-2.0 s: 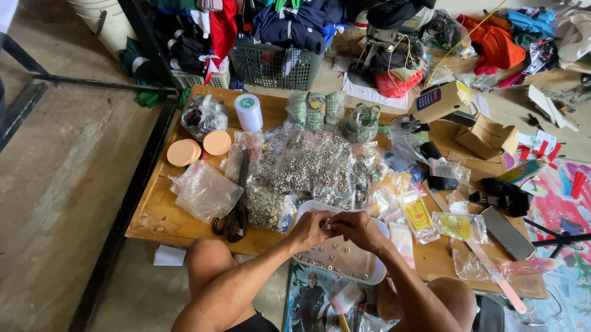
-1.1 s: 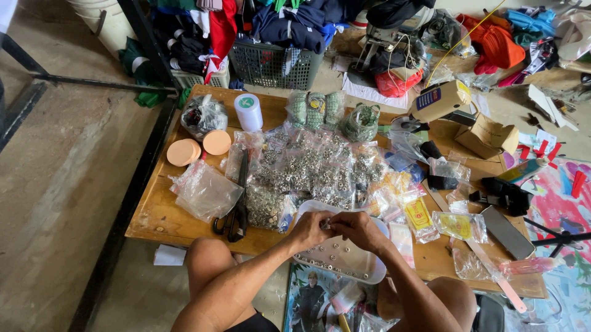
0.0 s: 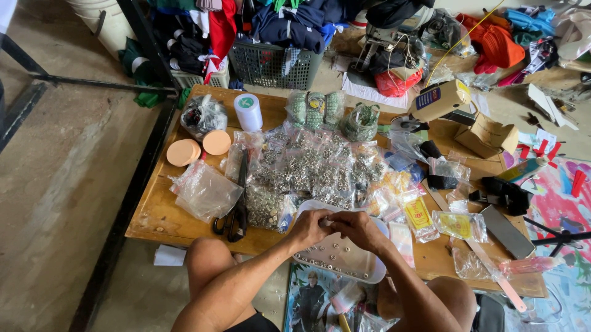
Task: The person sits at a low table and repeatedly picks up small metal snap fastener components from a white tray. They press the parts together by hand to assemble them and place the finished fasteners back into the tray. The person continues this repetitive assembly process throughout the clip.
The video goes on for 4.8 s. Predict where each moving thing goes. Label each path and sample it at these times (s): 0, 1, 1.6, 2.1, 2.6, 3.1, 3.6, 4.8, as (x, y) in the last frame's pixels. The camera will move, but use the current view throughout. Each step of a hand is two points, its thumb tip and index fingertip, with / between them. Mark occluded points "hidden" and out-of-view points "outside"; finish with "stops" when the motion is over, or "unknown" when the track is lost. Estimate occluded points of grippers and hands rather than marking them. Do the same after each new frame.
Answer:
small clear zip bag of metal snaps: (326, 223) (325, 223) (325, 222) (325, 223) (325, 223) (325, 223) (325, 222) (319, 212)
bunch of small metal snap parts: (329, 257) (329, 257) (329, 257) (329, 257) (329, 257) (329, 257) (329, 257) (313, 249)
left hand: (341, 229)/(337, 225) (340, 230)/(338, 225) (340, 231)/(337, 225) (341, 230)/(338, 225) (341, 230)/(339, 225) (341, 230)/(336, 227) (340, 228)/(336, 224) (332, 216)/(327, 212)
right hand: (333, 225)/(326, 221) (331, 225)/(327, 222) (330, 225)/(327, 222) (330, 225)/(327, 223) (330, 225)/(327, 223) (330, 225)/(327, 222) (332, 224)/(328, 220) (327, 247)/(321, 245)

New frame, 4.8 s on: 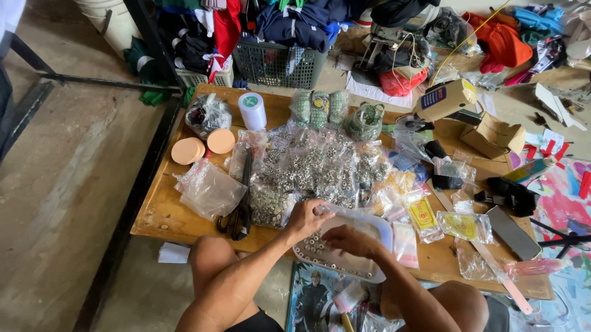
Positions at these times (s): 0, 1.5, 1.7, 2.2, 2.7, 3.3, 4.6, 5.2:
bunch of small metal snap parts: (316, 248) (311, 246) (311, 246) (306, 247) (302, 251) (298, 253) (305, 254) (305, 254)
left hand: (334, 215)/(330, 211) (331, 217)/(326, 214) (328, 214)/(323, 213) (328, 214)/(324, 213) (327, 211)/(323, 211) (328, 214)/(325, 212) (341, 226)/(339, 211) (343, 224)/(340, 211)
right hand: (329, 246)/(323, 244) (342, 255)/(342, 243) (343, 250)/(343, 236) (315, 249)/(303, 246) (306, 248)/(312, 231) (317, 232)/(318, 241) (336, 213)/(333, 209) (341, 209)/(338, 204)

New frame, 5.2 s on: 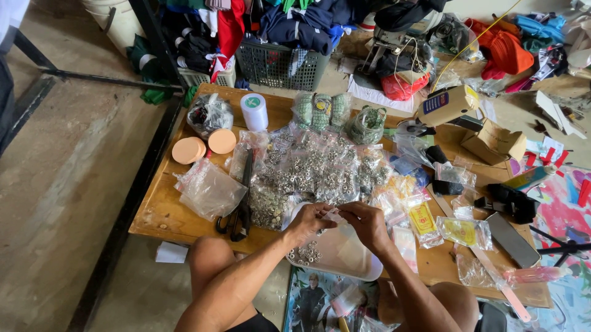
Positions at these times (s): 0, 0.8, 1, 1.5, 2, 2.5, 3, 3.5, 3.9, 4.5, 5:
small clear zip bag of metal snaps: (330, 218) (326, 218) (326, 217) (330, 220) (328, 221) (326, 223) (323, 222) (329, 223) (333, 195) (336, 191) (336, 191)
left hand: (344, 225)/(341, 212) (338, 220)/(327, 210) (338, 224)/(329, 212) (335, 218)/(336, 218) (332, 218)/(333, 219) (332, 219)/(329, 221) (322, 201)/(319, 204) (329, 219)/(323, 221) (319, 214)/(319, 216) stops
right hand: (342, 210)/(338, 205) (328, 220)/(331, 212) (335, 217)/(334, 214) (339, 217)/(340, 207) (333, 221)/(333, 211) (329, 218)/(330, 212) (321, 224)/(325, 223) (331, 218)/(332, 220) (340, 198)/(339, 194) (353, 209)/(351, 208) (395, 227)/(395, 226)

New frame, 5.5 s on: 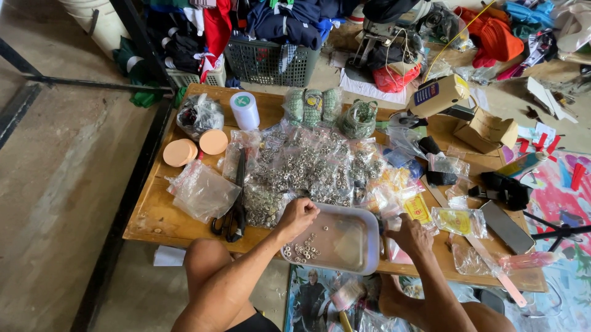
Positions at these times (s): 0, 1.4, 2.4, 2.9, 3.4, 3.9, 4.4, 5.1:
small empty clear zip bag: hidden (381, 243) (378, 222) (364, 226) (350, 222) (333, 227) stops
left hand: (318, 212)/(318, 215) (319, 216)/(319, 219) (319, 218)/(319, 221) (320, 218)/(320, 221) (324, 223)/(324, 225) (337, 231)/(332, 236) (332, 225)/(331, 228) (335, 224)/(334, 224)
right hand: (384, 232)/(401, 219) (362, 236)/(364, 239) (377, 222)/(372, 215) (364, 226)/(361, 228) (357, 223)/(359, 225) (338, 223)/(330, 218) (338, 225)/(336, 222) (337, 225)/(334, 223)

